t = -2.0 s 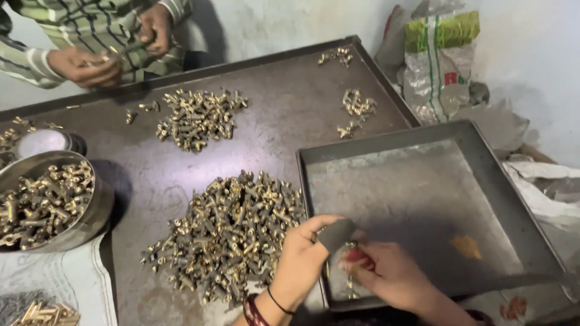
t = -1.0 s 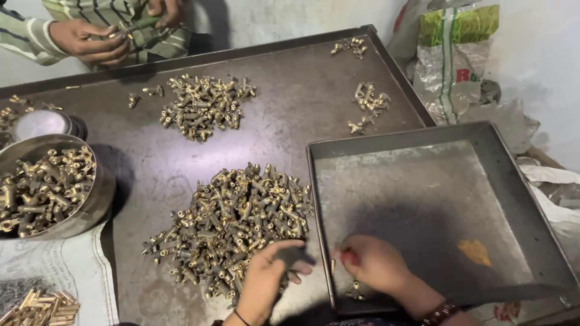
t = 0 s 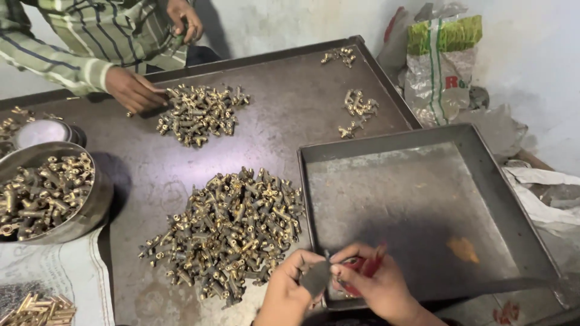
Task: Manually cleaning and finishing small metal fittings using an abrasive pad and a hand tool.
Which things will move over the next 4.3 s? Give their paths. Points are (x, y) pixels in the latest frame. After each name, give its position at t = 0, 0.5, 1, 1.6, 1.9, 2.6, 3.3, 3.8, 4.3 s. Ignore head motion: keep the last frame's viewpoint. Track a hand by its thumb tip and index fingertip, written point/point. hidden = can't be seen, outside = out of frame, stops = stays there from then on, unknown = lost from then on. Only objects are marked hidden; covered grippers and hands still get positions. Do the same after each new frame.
red-handled hand tool: (368, 268) (361, 268) (350, 282) (385, 245) (394, 259) (354, 286) (360, 278) (364, 272) (343, 256)
small brass fitting: (326, 261) (307, 289) (317, 271) hidden hidden hidden hidden hidden hidden
small brass fitting: hidden hidden hidden hidden hidden (316, 238) (328, 241) (339, 244) hidden
left hand: (324, 269)/(325, 268) (316, 260)/(328, 246) (305, 251)/(316, 237) (274, 235)/(280, 220) (287, 226)/(288, 204) (299, 235)/(311, 225) (357, 248)/(367, 237) (353, 244)/(360, 230) (277, 233)/(288, 217)
right hand: (338, 269)/(336, 261) (341, 268)/(333, 261) (328, 285)/(334, 276) (363, 253)/(360, 237) (389, 266)/(398, 258) (354, 306)/(345, 279) (343, 299)/(336, 292) (349, 289)/(353, 283) (341, 266)/(336, 258)

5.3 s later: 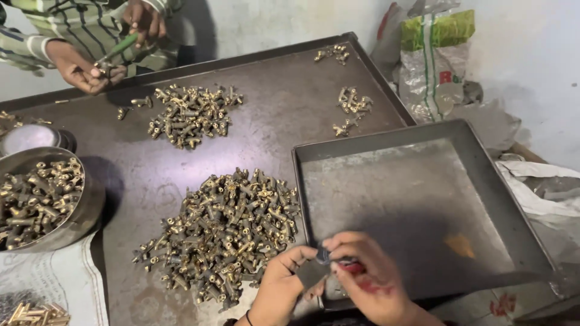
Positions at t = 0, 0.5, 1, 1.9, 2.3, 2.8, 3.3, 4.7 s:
red-handled hand tool: (352, 269) (373, 259) (355, 267) (350, 282) (352, 266) (377, 266) (403, 252) (364, 272)
small brass fitting: (324, 259) (334, 263) (320, 277) (331, 271) (320, 264) hidden hidden hidden
left hand: (320, 267)/(323, 260) (327, 276)/(325, 266) (317, 261)/(327, 254) (314, 264)/(322, 245) (324, 278)/(329, 251) (264, 218)/(268, 201) (354, 257)/(356, 247) (356, 243)/(365, 232)
right hand: (342, 262)/(342, 248) (348, 258)/(345, 253) (334, 279)/(327, 271) (331, 278)/(340, 269) (335, 277)/(337, 266) (375, 279)/(374, 255) (396, 263)/(389, 249) (344, 291)/(345, 286)

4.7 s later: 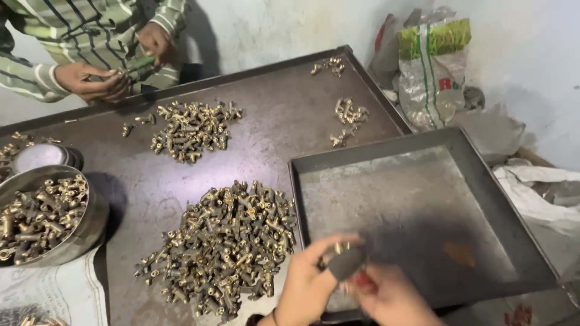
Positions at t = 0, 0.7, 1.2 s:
red-handled hand tool: (362, 280) (441, 258) (425, 259)
left hand: (349, 251)/(358, 239) (299, 246)/(289, 215) (319, 260)/(307, 216)
right hand: (343, 299)/(344, 294) (428, 262)/(437, 251) (417, 265)/(427, 263)

